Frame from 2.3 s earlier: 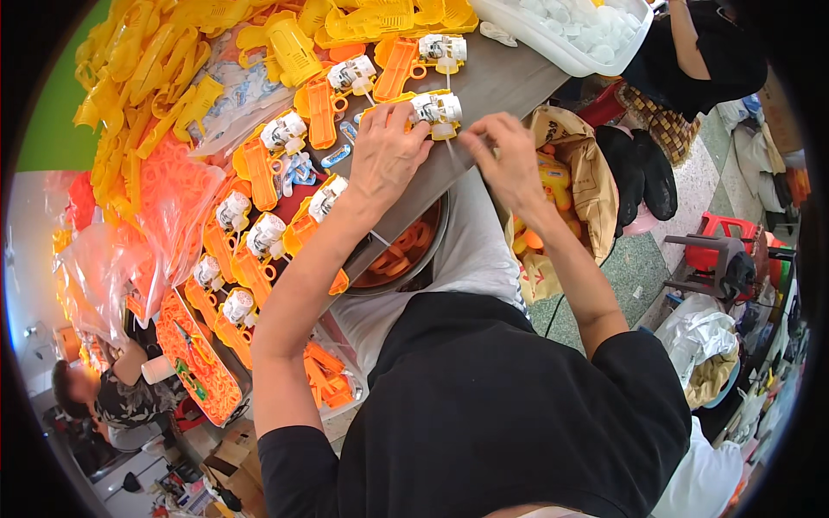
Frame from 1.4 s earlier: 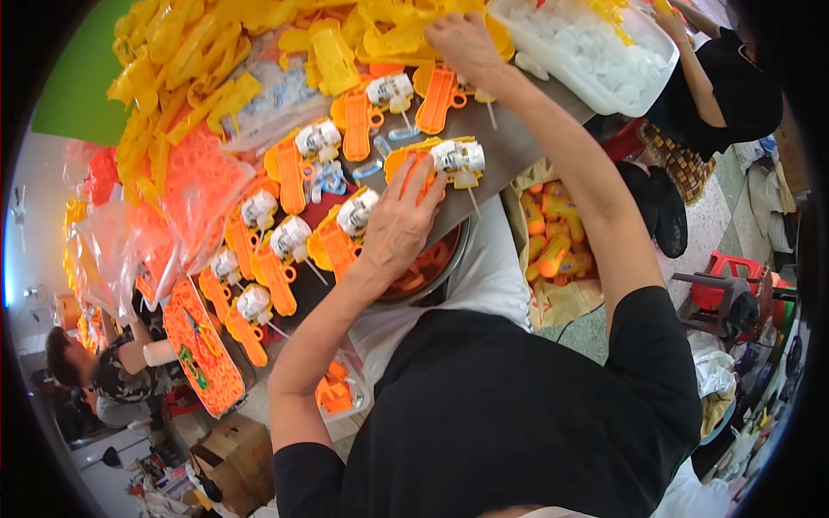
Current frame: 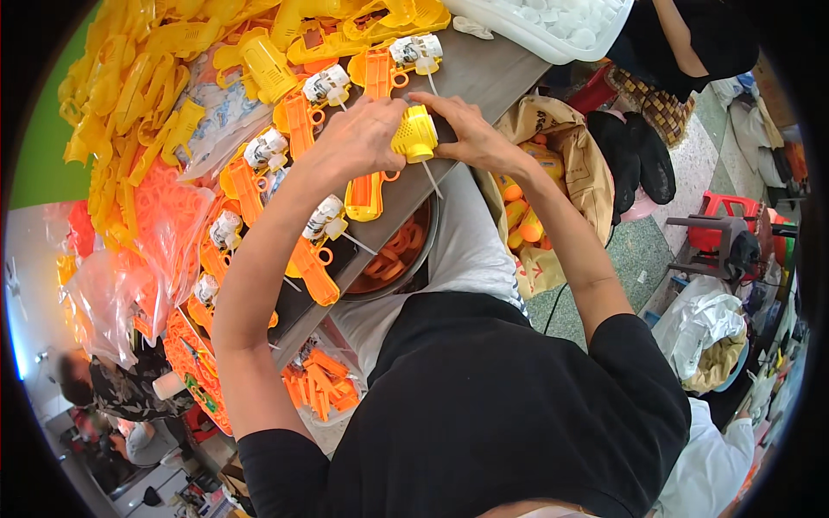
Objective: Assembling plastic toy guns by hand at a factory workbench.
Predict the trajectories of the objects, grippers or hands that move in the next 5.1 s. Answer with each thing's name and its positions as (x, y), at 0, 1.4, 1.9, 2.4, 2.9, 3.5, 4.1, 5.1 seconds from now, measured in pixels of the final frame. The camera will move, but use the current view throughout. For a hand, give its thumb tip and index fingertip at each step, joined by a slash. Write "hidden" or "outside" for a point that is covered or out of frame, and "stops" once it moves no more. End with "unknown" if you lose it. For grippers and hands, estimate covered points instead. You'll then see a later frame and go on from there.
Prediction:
toy gun body with orange grip and white motor: (376, 175) (376, 175) (376, 175) (376, 175) (392, 162) (337, 214) (220, 295) (188, 304)
yellow toy gun half shell: (402, 135) (402, 141) (401, 142) (402, 145) (407, 143) (363, 190) (256, 253) (207, 283)
left hand: (391, 160)/(400, 109) (391, 163)/(402, 121) (389, 167)/(400, 115) (387, 169)/(398, 118) (401, 167)/(410, 114) (363, 218)/(320, 159) (281, 262)/(219, 241) (228, 279)/(193, 252)
right hand: (434, 152)/(410, 96) (433, 156)/(411, 107) (431, 158)/(411, 107) (428, 158)/(410, 111) (437, 157)/(421, 101) (406, 203)/(382, 132) (262, 225)/(250, 223) (263, 269)/(237, 227)

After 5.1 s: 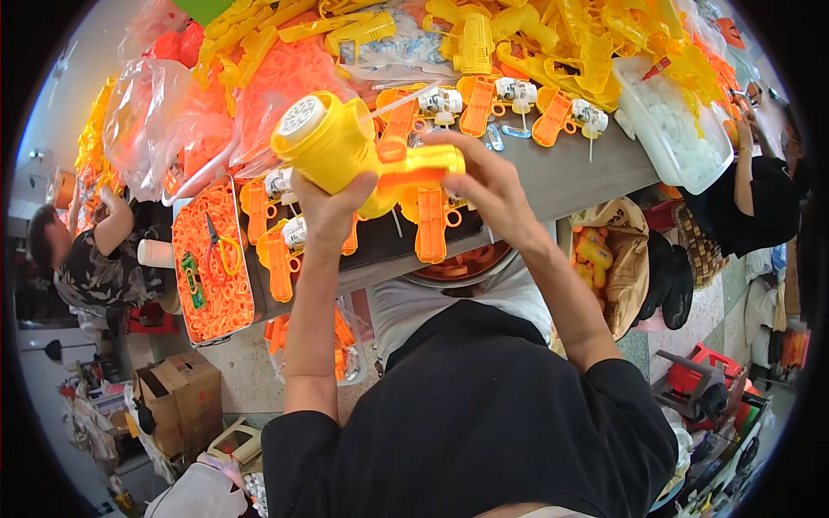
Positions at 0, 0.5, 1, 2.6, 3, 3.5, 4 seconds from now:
toy gun body with orange grip and white motor: (363, 158) (369, 185) (381, 154) (377, 170) (432, 145) (506, 138) (551, 162)
yellow toy gun half shell: (350, 163) (360, 200) (378, 161) (371, 176) (430, 148) (491, 145) (530, 162)
left hand: (378, 175)/(347, 128) (350, 187)/(312, 129) (369, 186)/(329, 115) (395, 199)/(381, 158) (424, 190)/(402, 132) (501, 174)/(484, 110) (523, 178)/(506, 121)
right hand: (439, 187)/(424, 138) (447, 180)/(435, 139) (450, 183)/(443, 148) (448, 202)/(444, 163) (473, 169)/(499, 89) (517, 173)/(537, 97) (540, 196)/(561, 128)

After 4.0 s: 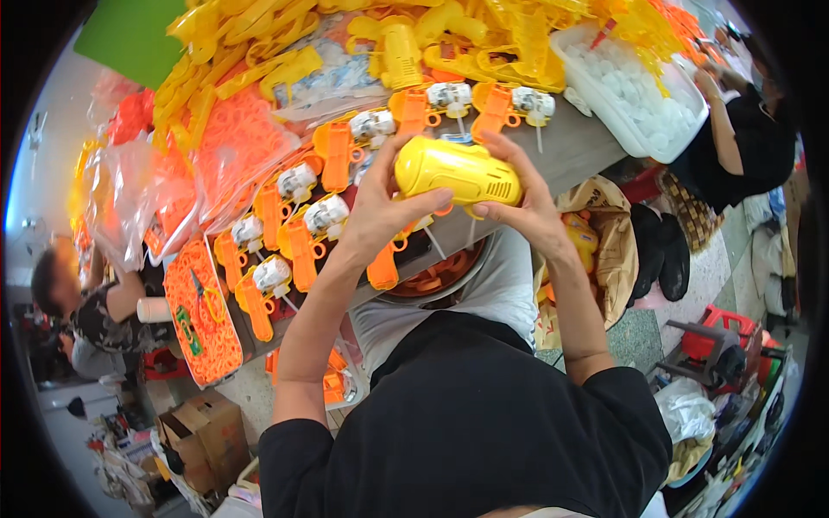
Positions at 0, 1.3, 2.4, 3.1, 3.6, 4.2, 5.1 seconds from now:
toy gun body with orange grip and white motor: (459, 179) (405, 153) (487, 175) (496, 163) (475, 166) (467, 160) (494, 148)
yellow toy gun half shell: (457, 175) (393, 154) (477, 165) (456, 173) (266, 158) (256, 115) (261, 112)
left hand: (449, 195)/(426, 137) (418, 165)/(402, 132) (489, 174)/(528, 158) (448, 172)/(476, 148) (256, 206)/(250, 192) (249, 157)/(245, 131) (461, 183)/(481, 168)
right hand: (472, 208)/(489, 128) (453, 208)/(454, 166) (526, 164)/(511, 160) (524, 165)/(512, 152) (529, 163)/(522, 144) (519, 160)/(514, 142) (513, 166)/(507, 146)

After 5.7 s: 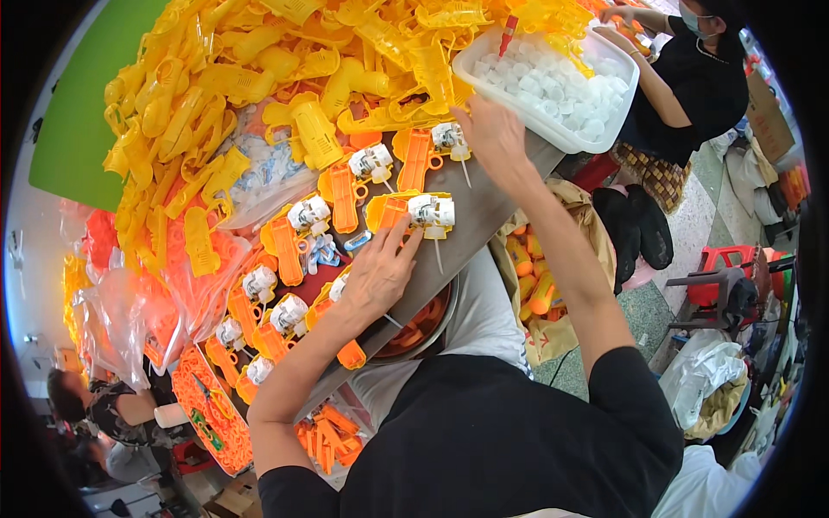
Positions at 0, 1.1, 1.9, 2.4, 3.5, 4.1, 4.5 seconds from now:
toy gun body with orange grip and white motor: (408, 214) (408, 214) (408, 214) (408, 214) (425, 251) (466, 243) (422, 256)
yellow toy gun half shell: hidden (385, 204) (430, 216) (432, 219) (433, 226) (456, 229) (419, 244)
left hand: (409, 263)/(419, 232) (403, 192)/(390, 132) (418, 232)/(432, 189) (418, 240)/(435, 195) (416, 245)/(428, 195) (440, 245)/(409, 160) (429, 255)/(420, 213)
right hand: (456, 113)/(470, 114) (441, 168)/(428, 164) (455, 228)/(446, 172) (452, 234)/(444, 176) (449, 235)/(437, 186) (474, 252)/(473, 194) (414, 271)/(409, 197)

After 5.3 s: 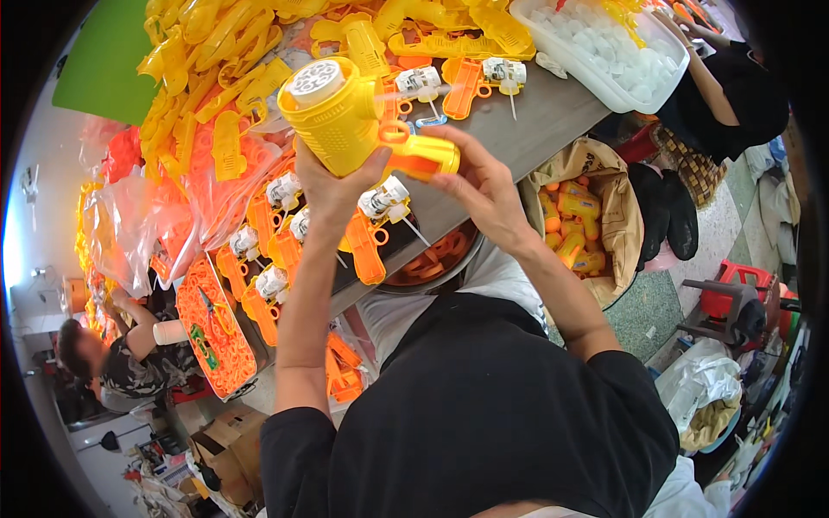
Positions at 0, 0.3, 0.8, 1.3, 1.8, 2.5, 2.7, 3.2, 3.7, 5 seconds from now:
toy gun body with orange grip and white motor: (363, 129) (361, 148) (358, 137) (204, 306) stops
yellow toy gun half shell: (236, 129) (236, 129) (236, 129) (236, 129) (236, 129) (187, 223) (367, 205) (415, 181) (417, 183) (411, 195)
yellow toy gun half shell: (350, 132) (357, 152) (349, 133) (200, 304) stops
toy gun body with orange grip and white motor: (370, 223) (370, 223) (370, 223) (370, 223) (370, 223) (370, 219) (383, 212) (400, 209) (401, 209) (414, 196)
left hand: (385, 149)/(348, 113) (353, 176)/(315, 102) (367, 155)/(318, 115) (194, 301)/(184, 304) (252, 170)/(214, 173) (202, 205)/(152, 188) (412, 223)/(379, 156) (425, 206)/(424, 144) (413, 204)/(419, 159) (436, 216)/(405, 171)
right hand: (432, 178)/(422, 129) (436, 170)/(427, 128) (436, 161)/(426, 130) (451, 147)/(439, 143) (434, 195)/(399, 155) (423, 201)/(387, 159) (438, 200)/(403, 151) (454, 191)/(434, 130) (449, 195)/(429, 137) (407, 216)/(394, 159)

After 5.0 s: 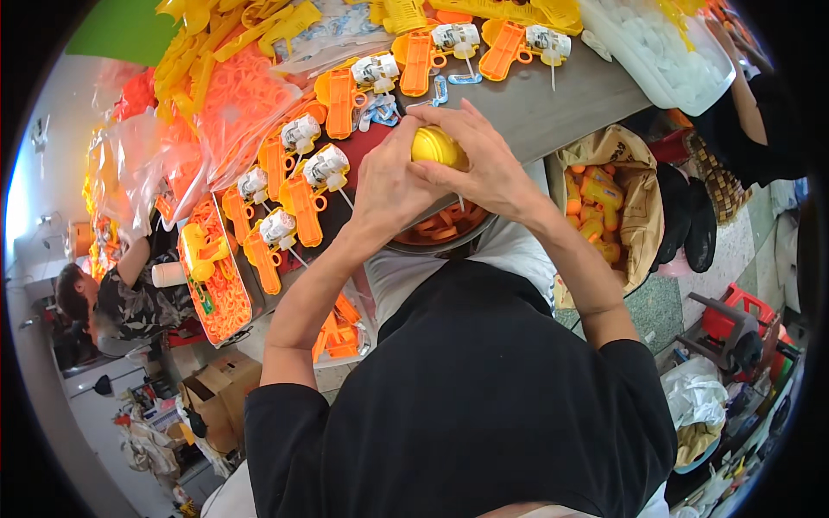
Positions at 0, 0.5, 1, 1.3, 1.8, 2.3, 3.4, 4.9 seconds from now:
yellow toy gun half shell: (434, 152) (393, 154) (293, 169) (296, 199) (333, 202) (312, 196) (354, 172) (308, 176)
toy gun body with orange grip and white motor: (438, 152) (398, 146) (310, 157) (315, 185) (350, 190) (332, 184) (367, 168) (327, 174)
left hand: (458, 177)/(430, 126) (385, 176)/(363, 113) (323, 184)/(297, 136) (255, 188)/(275, 136) (287, 163)/(330, 148) (273, 173)/(295, 145) (378, 189)/(341, 145) (313, 206)/(297, 176)
right hand: (427, 173)/(420, 112) (411, 175)/(384, 93) (385, 172)/(368, 134) (382, 199)/(355, 135) (377, 193)/(357, 147) (391, 196)/(367, 145) (371, 202)/(355, 133) (393, 167)/(375, 153)

